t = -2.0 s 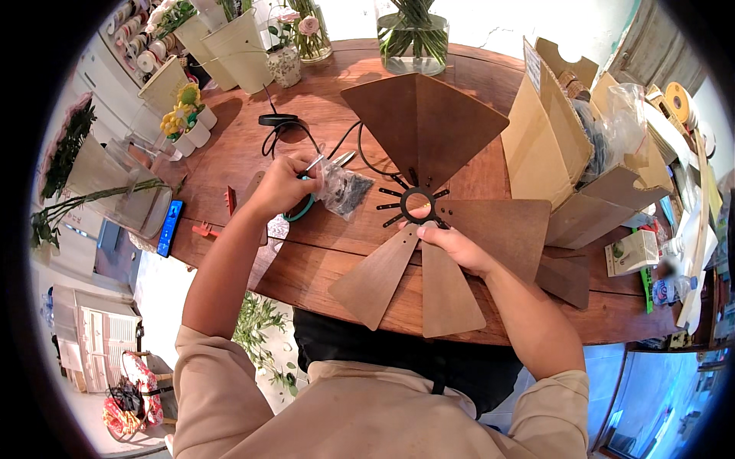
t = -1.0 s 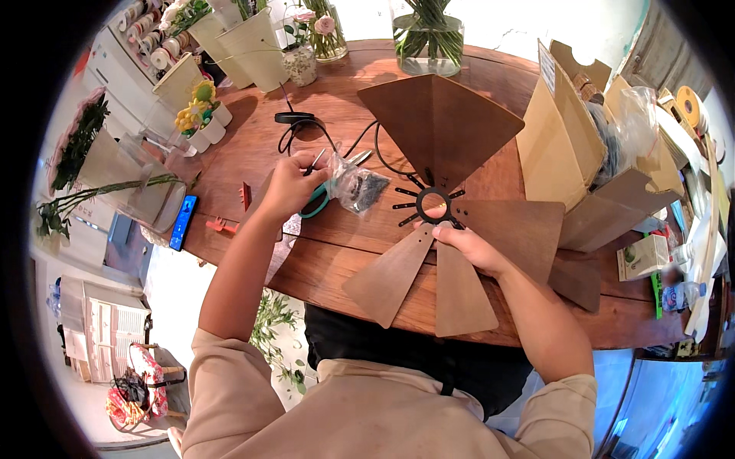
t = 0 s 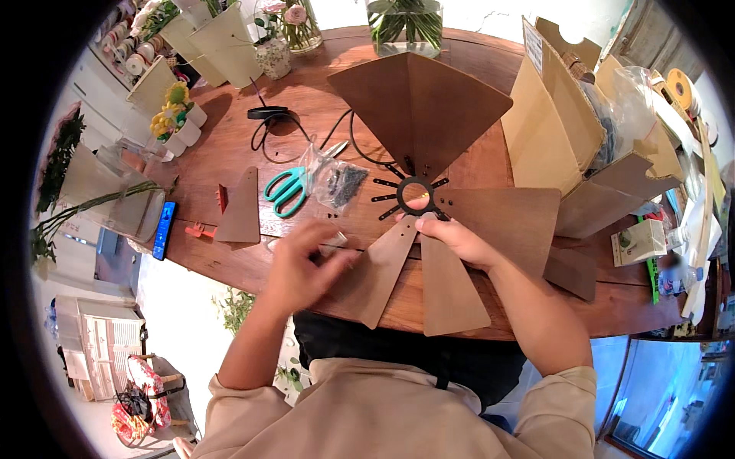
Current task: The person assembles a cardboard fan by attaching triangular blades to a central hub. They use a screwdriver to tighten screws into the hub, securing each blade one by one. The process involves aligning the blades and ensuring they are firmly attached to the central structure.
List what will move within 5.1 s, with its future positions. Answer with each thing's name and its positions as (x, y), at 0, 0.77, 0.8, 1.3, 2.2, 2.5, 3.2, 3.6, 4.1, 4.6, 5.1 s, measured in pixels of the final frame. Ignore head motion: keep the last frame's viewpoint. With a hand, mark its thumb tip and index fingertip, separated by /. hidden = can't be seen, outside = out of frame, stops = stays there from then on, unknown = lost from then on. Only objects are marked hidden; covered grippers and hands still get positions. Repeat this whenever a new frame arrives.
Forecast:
brown triangular fan blade: (377, 277) (378, 257) (379, 257) (387, 256) (391, 258) (387, 257) (371, 276) (376, 279) (371, 281) stops
small black-handled screwdriver: (322, 250) (369, 285) (371, 284) (378, 285) (381, 286) (373, 284) (326, 231) (379, 235) (369, 234) (377, 235) (369, 229)
left hand: (350, 255)/(341, 230) (381, 285)/(369, 245) (381, 285)/(369, 245) (393, 283)/(378, 243) (397, 286)/(380, 243) (383, 279)/(367, 240) (340, 235)/(340, 232) (386, 241)/(392, 230) (384, 242)/(387, 230) (387, 236)/(391, 226) (383, 239)/(384, 233)

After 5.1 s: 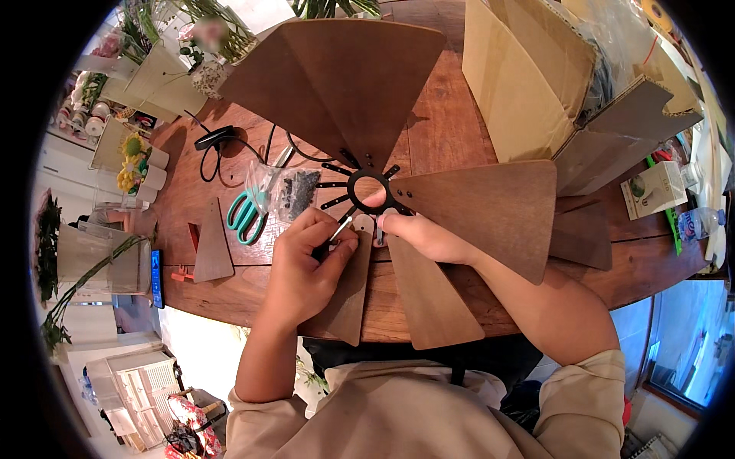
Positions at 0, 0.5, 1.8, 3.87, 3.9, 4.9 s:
fan assembly with black hub and brown blades: (370, 190) (366, 193) (365, 193) (382, 201) (385, 200) (391, 199)
brown triangular fan blade: (347, 293) (346, 294) (344, 275) (363, 275) (364, 274) (349, 294)
small black-handled screwdriver: (331, 239) (324, 233) (312, 272) (346, 280) (347, 279) (319, 259)
left hand: (349, 246)/(349, 238) (347, 240)/(344, 234) (353, 279)/(345, 242) (376, 284)/(364, 248) (373, 284)/(363, 249) (324, 267)/(316, 252)
right hand: (379, 217)/(367, 207) (382, 218)/(379, 214) (378, 222)/(366, 213) (394, 226)/(380, 215) stops

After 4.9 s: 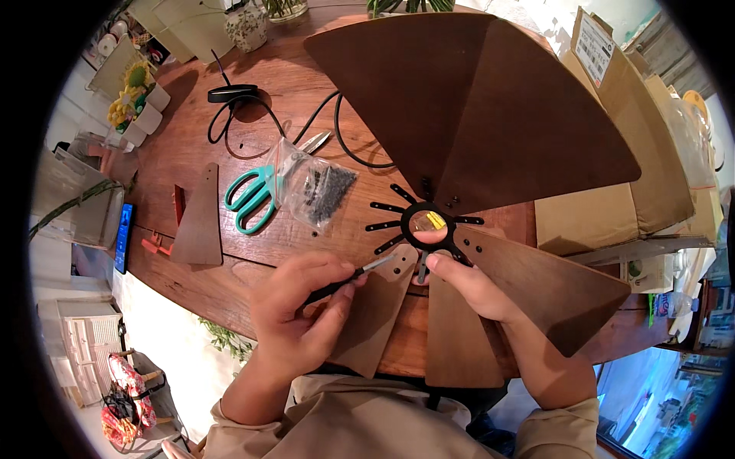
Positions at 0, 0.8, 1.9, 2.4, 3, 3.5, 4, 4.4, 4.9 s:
fan assembly with black hub and brown blades: (428, 226) (422, 227) (406, 219) (420, 223) (406, 211) (416, 202) (432, 210) (411, 206) (419, 211)
brown triangular fan blade: (373, 318) (373, 318) (373, 318) (373, 318) (378, 304) (362, 299) (365, 298) (366, 286) (368, 312)
small black-handled screwdriver: (348, 279) (359, 299) (349, 252) (349, 266) (353, 265) (339, 235) (339, 236) (347, 250) (372, 238)
left hand: (349, 287)/(349, 272) (367, 298)/(369, 288) (356, 254)/(353, 250) (363, 281)/(358, 257) (378, 281)/(350, 236) (371, 281)/(332, 201) (365, 280)/(337, 202) (375, 279)/(347, 233) (378, 242)/(381, 220)
right hand: (429, 258)/(415, 235) (426, 259)/(412, 236) (403, 244)/(398, 255) (421, 241)/(416, 254) (412, 231)/(404, 230) (413, 205)/(408, 223) (429, 226)/(421, 243) (404, 237)/(409, 230) (423, 241)/(420, 242)

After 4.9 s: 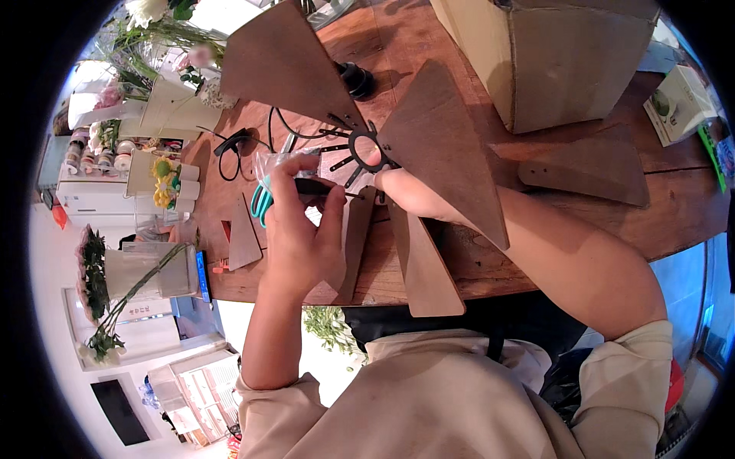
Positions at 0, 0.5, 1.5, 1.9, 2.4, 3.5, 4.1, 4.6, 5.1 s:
fan assembly with black hub and brown blades: (367, 150) (365, 150) (364, 154) (364, 156) (372, 152) (395, 159) (405, 165) (385, 165) (372, 161)
brown triangular fan blade: (350, 250) (346, 252) (345, 250) (344, 251) (341, 247) (353, 247) (367, 235) (347, 234) (339, 228)
small black-handled screwdriver: (324, 188) (323, 201) (336, 196) (336, 200) (235, 209) (320, 228) hidden hidden (324, 208)
left hand: (334, 189)/(322, 172) (327, 201)/(319, 194) (326, 195)/(329, 187) (327, 203)/(332, 192) (261, 203)/(263, 201) (329, 222)/(343, 204) (339, 253)/(353, 216) (354, 210)/(359, 198) (347, 199)/(348, 187)
right hand: (385, 173)/(385, 176) (380, 171)/(379, 175) (387, 174)/(378, 173) (384, 179)/(379, 169) (380, 178)/(373, 175) (401, 189)/(397, 172) (409, 193)/(399, 176) (397, 199)/(387, 175) (387, 192)/(389, 181)

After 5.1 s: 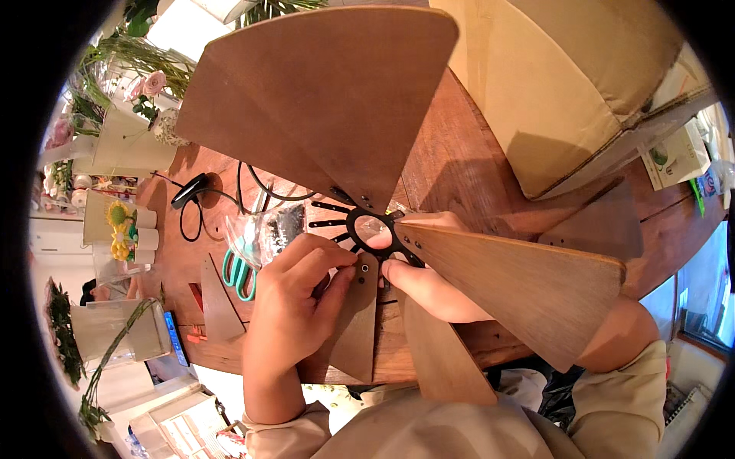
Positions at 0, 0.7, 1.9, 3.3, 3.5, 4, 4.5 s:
fan assembly with black hub and brown blades: (373, 232) (372, 229) (371, 228) (363, 213) (368, 204) stops
brown triangular fan blade: (355, 327) (350, 330) (357, 339) (342, 320) (343, 307) (352, 304) (353, 302)
small black-handled screwdriver: (320, 289) (312, 330) hidden hidden hidden hidden (329, 248)
left hand: (345, 276)/(347, 264) (269, 321)/(251, 290) (343, 272)/(353, 266) (327, 246)/(319, 248) (360, 257)/(348, 250) (340, 256)/(333, 253) (337, 264)/(331, 257)
right hand: (395, 269)/(396, 256) (393, 261)/(388, 247) (392, 259)/(391, 253) (373, 236)/(383, 229) (367, 229)/(363, 221) (378, 233)/(363, 227) (380, 230)/(374, 240)

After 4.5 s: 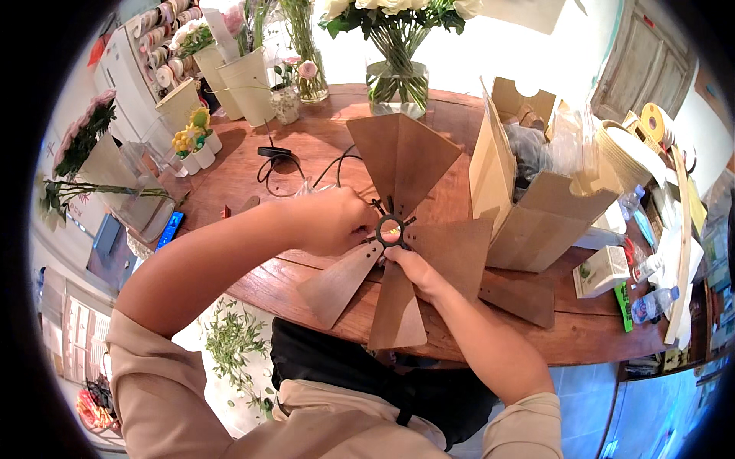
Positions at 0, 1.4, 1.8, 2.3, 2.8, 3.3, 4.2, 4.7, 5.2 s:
fan assembly with black hub and brown blades: (389, 231) (389, 230) (389, 229) (387, 230) (386, 230) (386, 233) (389, 232) (349, 232) (372, 230)
brown triangular fan blade: (339, 286) (337, 291) (335, 290) (334, 291) (332, 291) (333, 294) (332, 289) (340, 323) (389, 317)
small black-handled screwdriver: (362, 229) (370, 257) (366, 253) (365, 253) (361, 234) (371, 251) (346, 196) (316, 233) (344, 222)
left hand: (361, 239)/(359, 236) (368, 253)/(356, 250) (370, 252)/(364, 248) (359, 250)/(357, 248) (360, 238)/(358, 237) (367, 244)/(360, 242) (341, 210)/(349, 211) (325, 234)/(335, 225) (357, 223)/(361, 233)
right hand: (384, 249)/(376, 256) (385, 248)/(372, 252) (383, 250)/(370, 257) (382, 251)/(369, 254) (380, 251)/(369, 256) (382, 248)/(371, 257) (394, 237)/(380, 239) (357, 222)/(350, 227) (417, 247)/(392, 216)

